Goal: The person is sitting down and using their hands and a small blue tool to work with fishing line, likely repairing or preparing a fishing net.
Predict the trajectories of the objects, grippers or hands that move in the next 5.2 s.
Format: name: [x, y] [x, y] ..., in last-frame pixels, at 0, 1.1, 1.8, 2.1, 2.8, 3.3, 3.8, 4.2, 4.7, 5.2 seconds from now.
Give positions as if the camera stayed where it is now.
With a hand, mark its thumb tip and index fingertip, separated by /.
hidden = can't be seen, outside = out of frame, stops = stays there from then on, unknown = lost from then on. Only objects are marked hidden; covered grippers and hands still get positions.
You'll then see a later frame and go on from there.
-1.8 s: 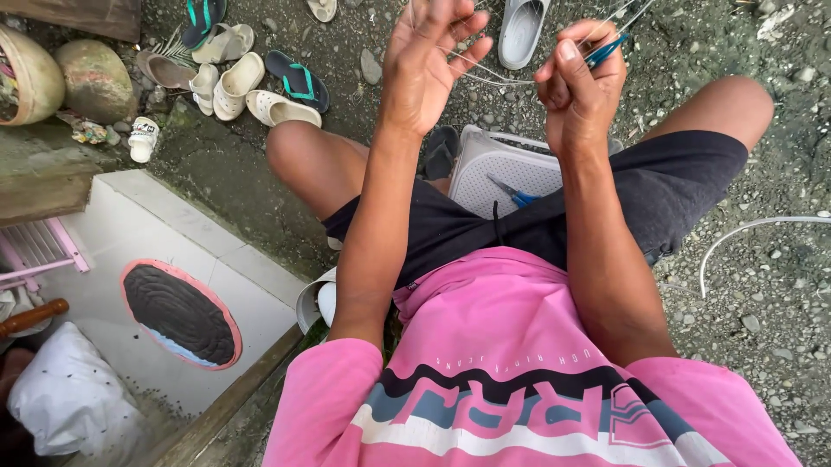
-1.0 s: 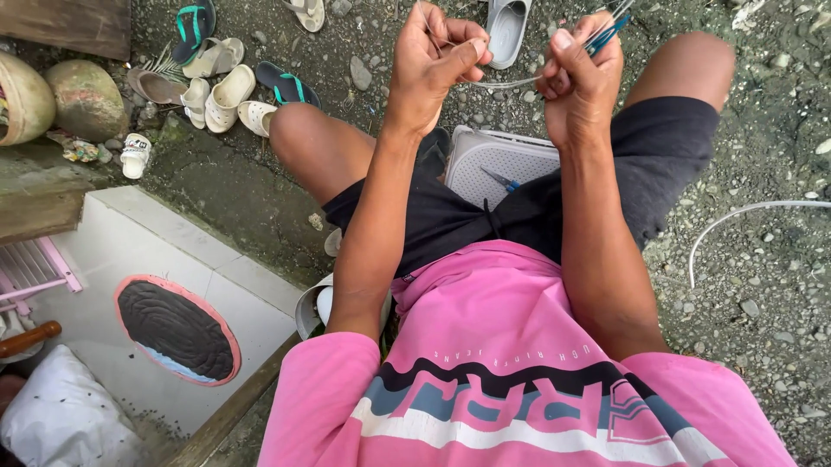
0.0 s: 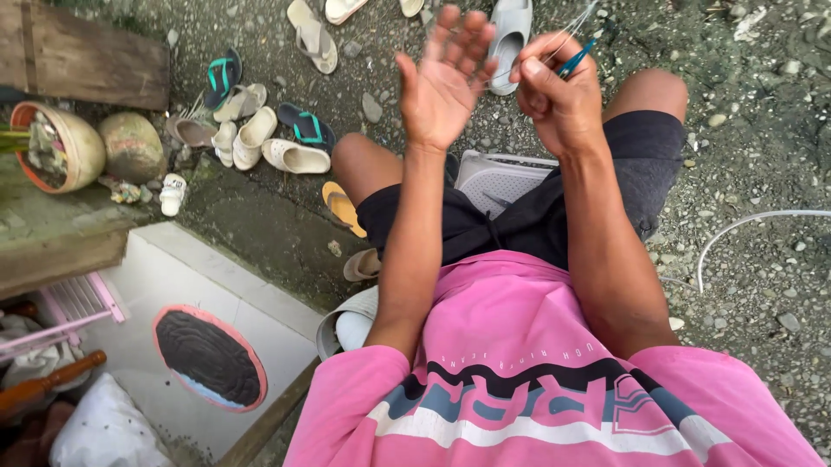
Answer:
small blue netting needle: [571, 64] [583, 93] [575, 89] [602, 84] [440, 252] [463, 240] [570, 52] [548, 48] [541, 30] [541, 21]
looped clear fishing line: [566, 36] [561, 56] [480, 101] [489, 70] [479, 78] [484, 80] [492, 74] [482, 77] [475, 67] [477, 64]
left hand: [406, 57]/[458, 16] [481, 50]/[488, 49] [442, 59]/[455, 56] [475, 72]/[463, 62] [463, 71]/[461, 63] [472, 65]/[465, 60] [483, 66]/[474, 60] [482, 71]/[472, 62] [490, 59]/[482, 42] [497, 60]/[483, 41]
right hand: [525, 63]/[528, 58] [540, 101]/[540, 98] [532, 88]/[538, 79] [559, 70]/[572, 64] [431, 260]/[389, 233] [459, 244]/[417, 220] [570, 65]/[562, 31] [555, 43]/[548, 30] [537, 22]/[535, 17] [536, 24]/[537, 13]

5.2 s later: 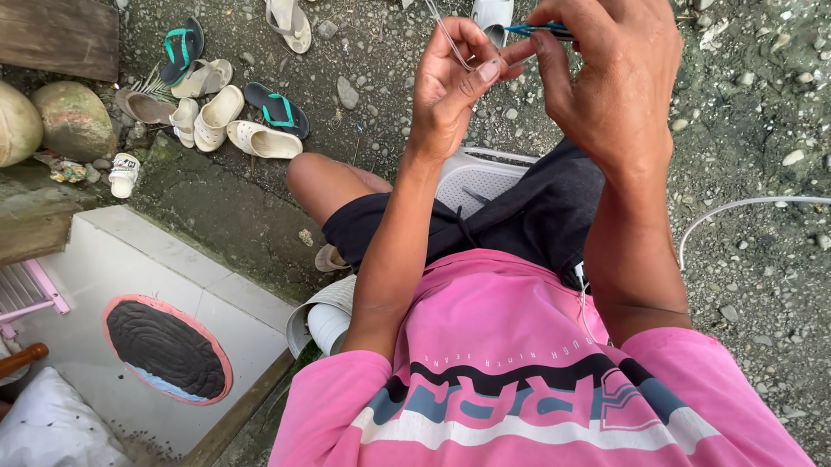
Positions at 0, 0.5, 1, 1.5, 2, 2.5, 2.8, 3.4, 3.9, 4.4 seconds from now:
small blue netting needle: [543, 31] [536, 35] [534, 35] [437, 236] [492, 211] [482, 26] [476, 28] [448, 174] [487, 191] [633, 43]
looped clear fishing line: [475, 69] [476, 67] [473, 63] [426, 53] [425, 60] [440, 57] [446, 56] [446, 43] [455, 36] [448, 72]
left hand: [496, 67]/[483, 46] [493, 66]/[482, 44] [498, 67]/[488, 46] [460, 45]/[449, 42] [443, 58]/[412, 41] [454, 72]/[449, 34] [454, 76]/[458, 34] [440, 62]/[430, 31] [453, 50]/[420, 31] [460, 51]/[440, 36]
right hand: [538, 33]/[540, 23] [531, 35]/[531, 25] [518, 27]/[524, 23] [427, 239]/[427, 251] [512, 199]/[486, 192] [480, 9]/[492, 5] [478, 11]/[495, 16] [421, 195]/[413, 210] [485, 180]/[449, 156] [653, 49]/[632, 26]

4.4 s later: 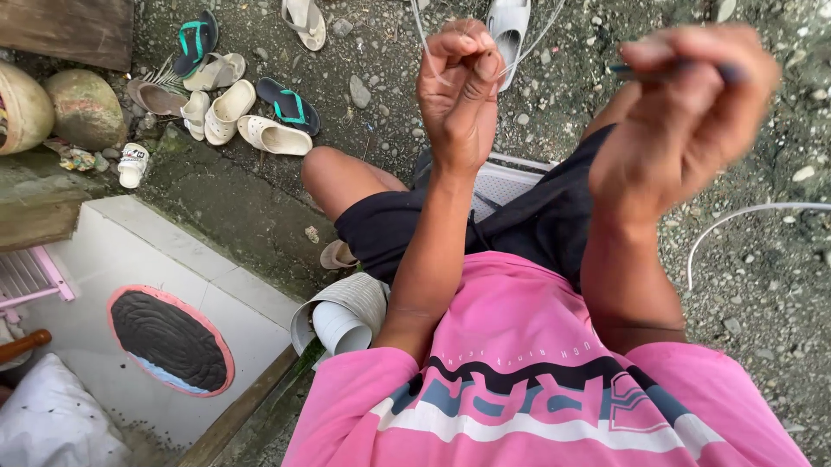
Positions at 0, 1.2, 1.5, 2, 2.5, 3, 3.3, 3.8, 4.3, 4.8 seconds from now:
small blue netting needle: [675, 71] [537, 42] [535, 51] [547, 54] [540, 102] [518, 137] [510, 154] [501, 166] [501, 175] [552, 89]
looped clear fishing line: [478, 86] [472, 112] [475, 115] [474, 112] [469, 108] [461, 109] [457, 113] [462, 120] stops
left hand: [492, 65]/[473, 50] [483, 78]/[466, 67] [483, 89]/[470, 70] [480, 85]/[472, 60] [472, 75]/[467, 56] [464, 75]/[460, 62] [457, 84]/[455, 66] [458, 94]/[456, 78] [465, 98]/[461, 82] [454, 96]/[446, 80]
right hand: [697, 79]/[674, 55] [484, 33]/[498, 40] [486, 37]/[495, 62] [501, 33]/[514, 45] [497, 79]/[502, 79] [472, 113]/[469, 109] [462, 126]/[457, 121] [463, 139]/[454, 137] [478, 145]/[457, 148] [502, 83]/[492, 83]

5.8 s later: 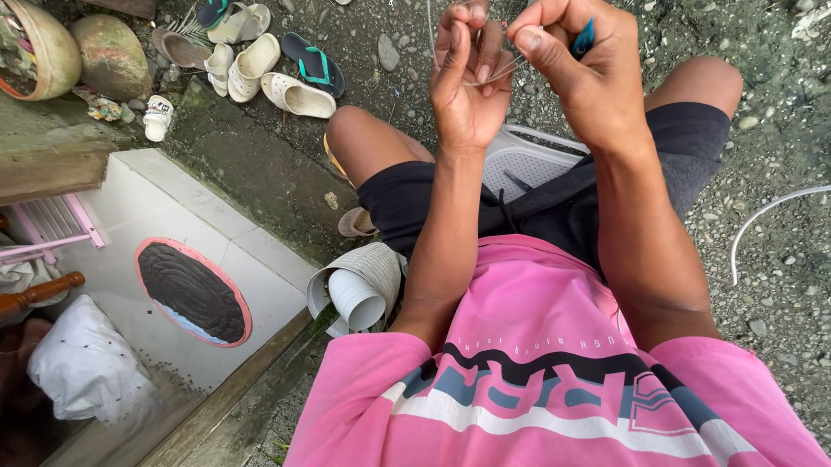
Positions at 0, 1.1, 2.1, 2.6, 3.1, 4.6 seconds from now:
small blue netting needle: [582, 42] [579, 45] [587, 49] [583, 48] [579, 48] [475, 280]
looped clear fishing line: [478, 83] [488, 88] [490, 103] [493, 90] [494, 106] [494, 114]
left hand: [463, 29]/[470, 23] [482, 31]/[494, 37] [493, 58]/[495, 37] [496, 48]/[499, 43] [496, 61]/[497, 59] [490, 78]/[490, 79]
right hand: [518, 30]/[515, 33] [536, 23]/[524, 51] [530, 38]/[553, 60] [511, 18]/[548, 40] [514, 25]/[537, 38] [436, 245]/[418, 215]

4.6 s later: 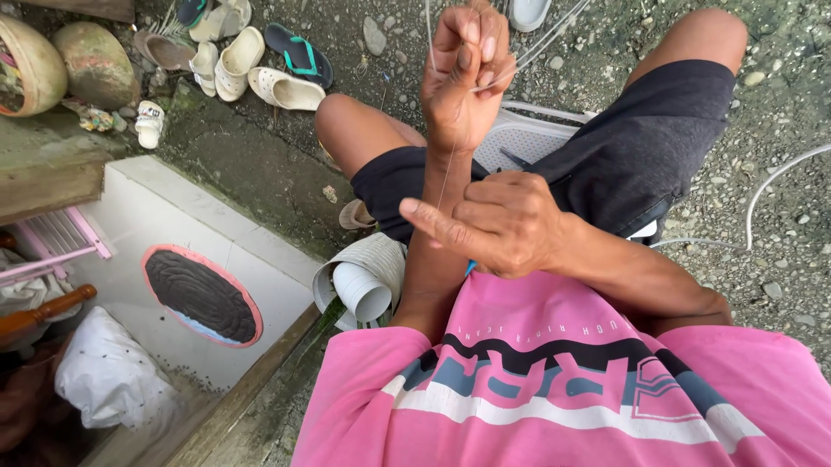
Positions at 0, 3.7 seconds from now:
small blue netting needle: [473, 265] [549, 9]
looped clear fishing line: [480, 88] [481, 61]
left hand: [473, 50]/[474, 51] [484, 5]/[487, 15]
right hand: [431, 231]/[409, 202] outside/[507, 24]

